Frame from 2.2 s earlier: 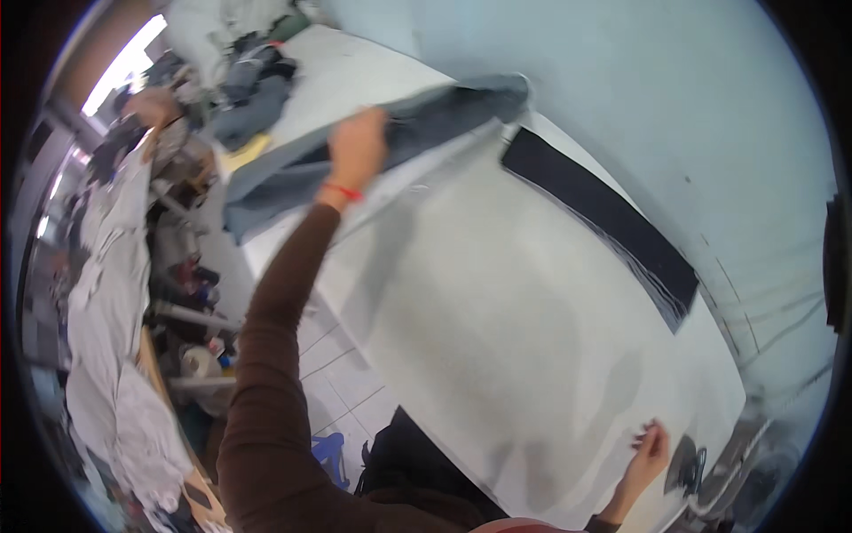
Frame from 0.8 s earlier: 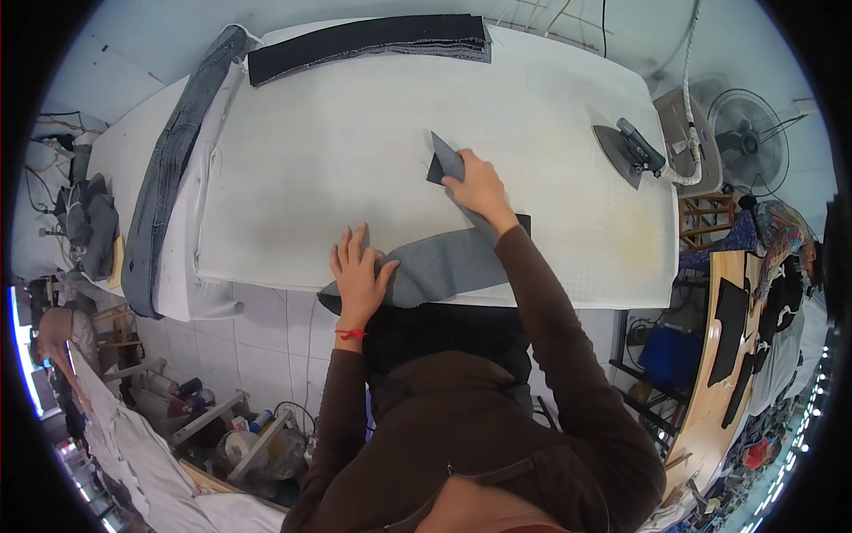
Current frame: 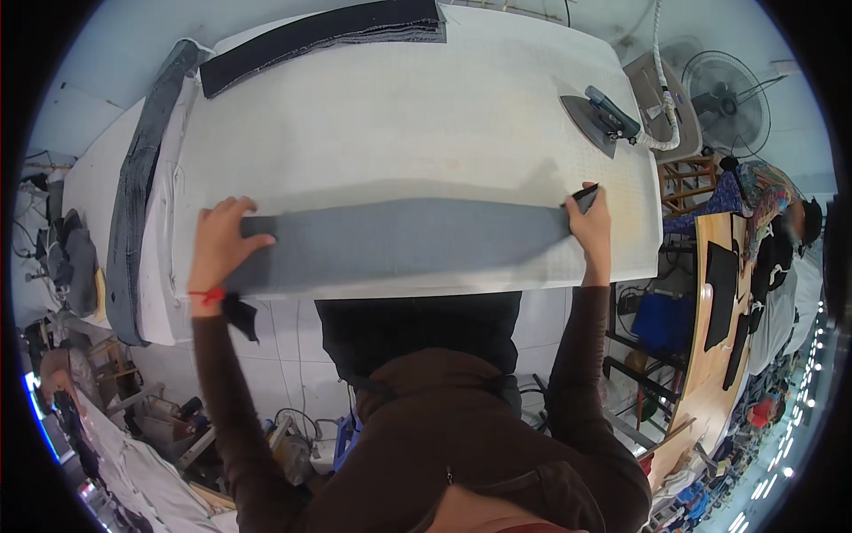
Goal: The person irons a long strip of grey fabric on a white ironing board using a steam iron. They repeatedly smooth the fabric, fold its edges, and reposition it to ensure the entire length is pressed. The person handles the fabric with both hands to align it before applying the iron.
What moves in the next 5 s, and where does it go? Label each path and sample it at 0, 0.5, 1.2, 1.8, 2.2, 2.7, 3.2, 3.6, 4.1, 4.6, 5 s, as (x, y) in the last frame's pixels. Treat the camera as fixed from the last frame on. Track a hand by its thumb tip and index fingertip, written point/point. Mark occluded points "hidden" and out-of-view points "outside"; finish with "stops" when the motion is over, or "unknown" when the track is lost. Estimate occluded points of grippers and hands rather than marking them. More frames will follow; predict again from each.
long grey fabric strip: (406, 240) (392, 214) (384, 229) (346, 226) (367, 229) (420, 226) (465, 234) (465, 234) (465, 234) (433, 216) (401, 214)
left hand: (259, 238)/(241, 215) (222, 295)/(214, 300) (231, 322)/(242, 313) (146, 272)/(139, 281) (153, 268)/(141, 286) (277, 227)/(263, 201) (406, 250)/(390, 213) (412, 264)/(393, 223) (409, 256)/(392, 221) (252, 248)/(259, 252) (228, 241)/(232, 253)
right hand: (582, 199)/(595, 185) (585, 199)/(576, 200) (629, 196)/(631, 201) (605, 188)/(610, 199) (622, 200)/(624, 204) (626, 213)/(630, 218) (577, 318)/(576, 327) (486, 323)/(475, 331) (505, 321)/(492, 327) (630, 234)/(637, 240) (620, 213)/(627, 222)

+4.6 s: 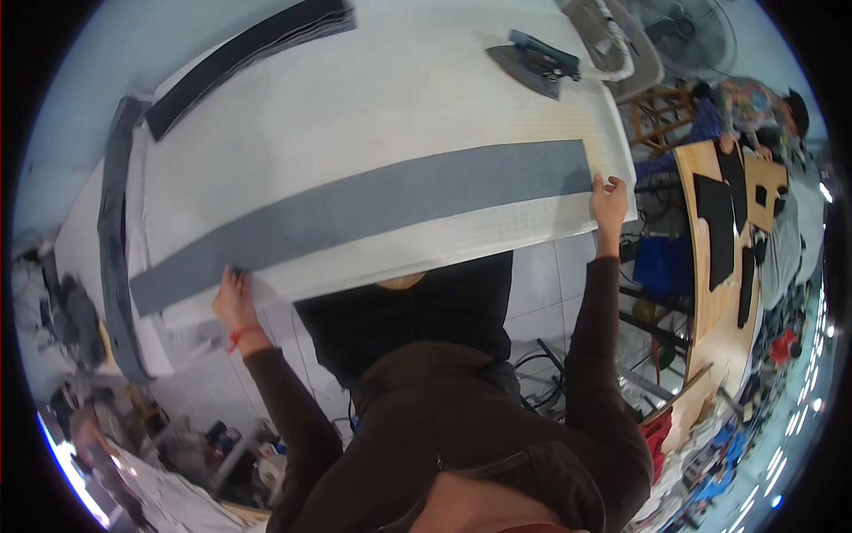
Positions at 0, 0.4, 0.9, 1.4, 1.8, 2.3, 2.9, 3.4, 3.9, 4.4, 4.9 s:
long grey fabric strip: (379, 200) (351, 204) (363, 204) (389, 204) (402, 199) (427, 194) (449, 183) (435, 188) (422, 200) (420, 197) (414, 203)
steam iron: (531, 64) (531, 64) (531, 64) (531, 64) (531, 64) (531, 64) (531, 64) (531, 64) (531, 64) (527, 70) (564, 98)
left hand: (224, 268)/(232, 270) (202, 266)/(209, 276) (189, 276)/(179, 295) (292, 226)/(260, 213) (476, 171)/(476, 148) (544, 155)/(542, 149) (552, 160)/(562, 149) (554, 169)/(563, 151) (563, 183)/(568, 153) stops
right hand: (600, 178)/(610, 183) (587, 157)/(597, 166) (594, 158)/(597, 165) (587, 167)/(591, 173) (584, 145)/(586, 139) (574, 148)/(574, 143) (579, 162)/(575, 149) (584, 171)/(575, 151) (607, 126)/(604, 110) (507, 50)/(524, 55) (554, 81)/(576, 92)

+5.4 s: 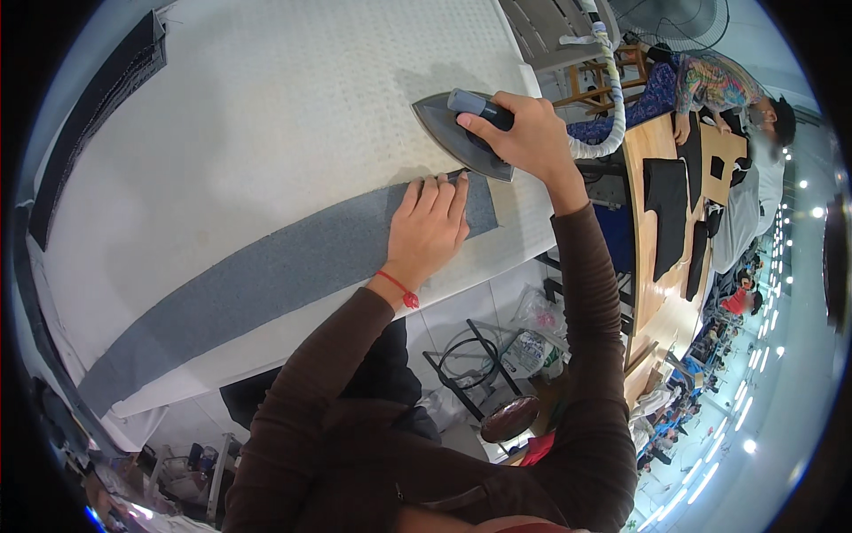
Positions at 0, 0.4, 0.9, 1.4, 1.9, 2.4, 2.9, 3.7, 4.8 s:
long grey fabric strip: (273, 277) (274, 275) (269, 277) (259, 285) (261, 282) (260, 283) (254, 276) (243, 282) (223, 287)
steam iron: (469, 131) (471, 136) (477, 151) (450, 77) (449, 84) (461, 130) (459, 140) (435, 161) (429, 173)
left hand: (460, 213)/(463, 175) (436, 205)/(440, 178) (421, 205)/(429, 182) (422, 206)/(438, 177) (421, 203)/(446, 178) (422, 203)/(434, 180) (375, 213)/(393, 193) (355, 219)/(373, 200) (339, 227)/(358, 211)
right hand: (457, 120)/(489, 114) (461, 130)/(494, 121) (466, 146)/(496, 134) (426, 53)/(466, 56) (428, 58)/(466, 62) (448, 115)/(484, 114) (448, 128)/(482, 124) (419, 152)/(459, 147) (413, 174)/(454, 160)

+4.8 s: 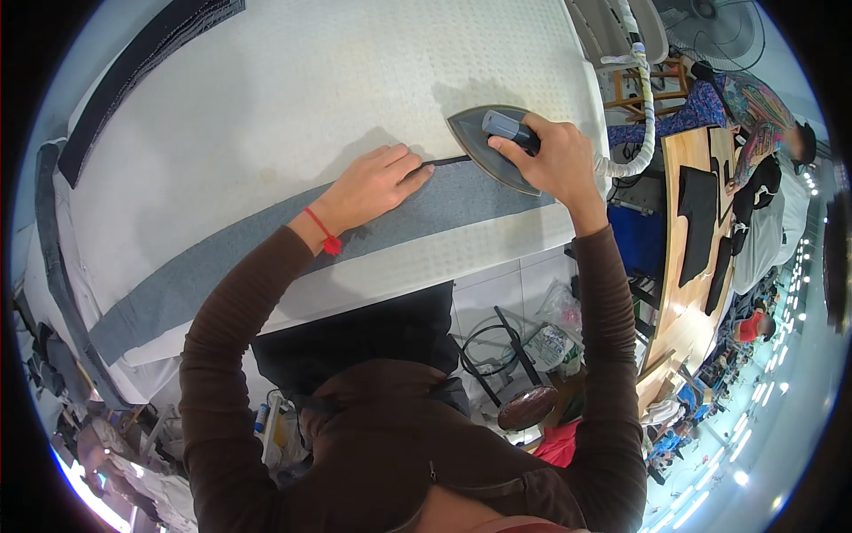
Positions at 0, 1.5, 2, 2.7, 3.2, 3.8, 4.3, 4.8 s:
long grey fabric strip: (280, 229) (270, 233) (259, 238) (260, 238) (277, 235) (282, 233) (282, 234) (272, 235)
steam iron: (499, 145) (480, 160) (479, 160) (468, 160) (500, 140) (470, 163) (457, 165) (446, 150)
left hand: (407, 185)/(429, 171) (372, 187)/(383, 173) (359, 195)/(370, 181) (360, 194)/(380, 180) (387, 191)/(400, 173) (388, 191)/(398, 175) (380, 190)/(395, 172) (355, 198)/(370, 180)
right hand: (488, 142)/(522, 137) (466, 159)/(506, 153) (467, 160)/(508, 157) (455, 158)/(495, 155) (497, 133)/(527, 132) (459, 165)/(496, 157) (442, 170)/(487, 163) (433, 148)/(476, 138)

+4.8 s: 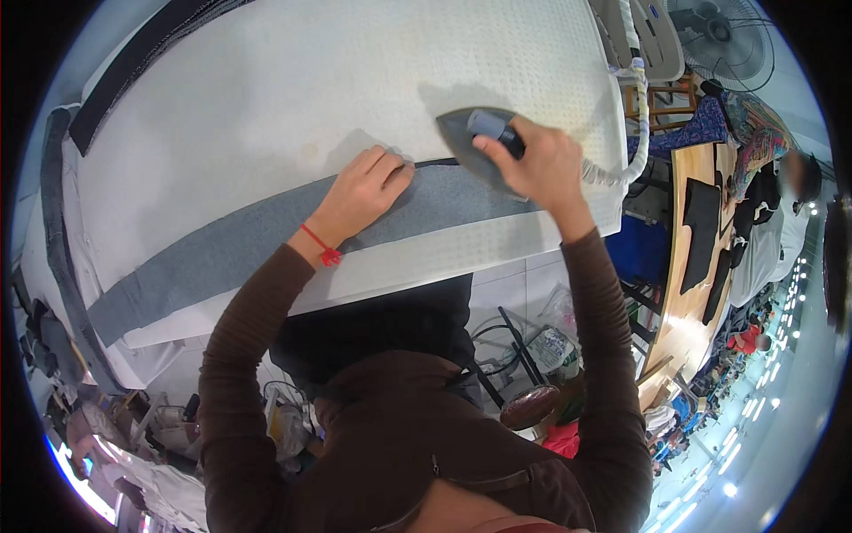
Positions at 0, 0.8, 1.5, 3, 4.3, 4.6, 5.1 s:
long grey fabric strip: (304, 213) (324, 218) (318, 222) (287, 226) (273, 224) (265, 224) (255, 226)
steam iron: (486, 144) (508, 80) (507, 111) (469, 164) (446, 169) (444, 169) (437, 171)
left hand: (392, 183)/(409, 166) (427, 180)/(440, 162) (425, 189)/(436, 168) (365, 185)/(379, 170) (358, 193)/(368, 176) (348, 192)/(358, 177) (335, 202)/(345, 187)
right hand: (477, 140)/(514, 136) (501, 61)/(533, 67) (502, 92)/(535, 96) (457, 167)/(500, 165) (433, 175)/(479, 172) (431, 178)/(474, 170) (422, 180)/(468, 173)

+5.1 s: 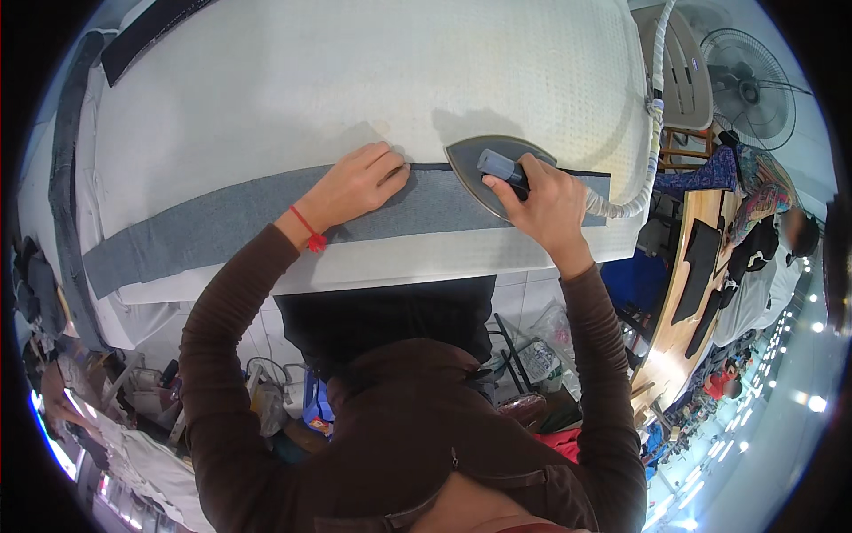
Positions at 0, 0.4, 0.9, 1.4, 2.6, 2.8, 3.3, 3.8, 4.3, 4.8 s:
long grey fabric strip: (301, 192) (299, 191) (375, 204) (372, 206) (333, 227) (332, 229) (327, 232) (320, 230) (311, 232) (311, 232)
steam iron: (498, 173) (486, 169) (530, 91) (526, 96) (455, 160) (448, 160) (436, 164) (425, 167) (408, 172) (434, 155)
left hand: (389, 184)/(404, 170) (390, 183)/(403, 170) (380, 177)/(395, 163) (369, 175)/(383, 162) (346, 186)/(359, 170) (344, 189)/(355, 176) (347, 190)/(360, 172) (323, 189)/(335, 171) (318, 195)/(327, 179) (316, 195)/(324, 180)
right hand: (484, 179)/(525, 181) (470, 174)/(513, 175) (524, 67)/(553, 80) (522, 73)/(551, 86) (439, 165)/(487, 169) (433, 167)/(482, 169) (418, 171)/(468, 175) (410, 173)/(458, 173) (389, 178)/(439, 179) (425, 145)/(473, 145)

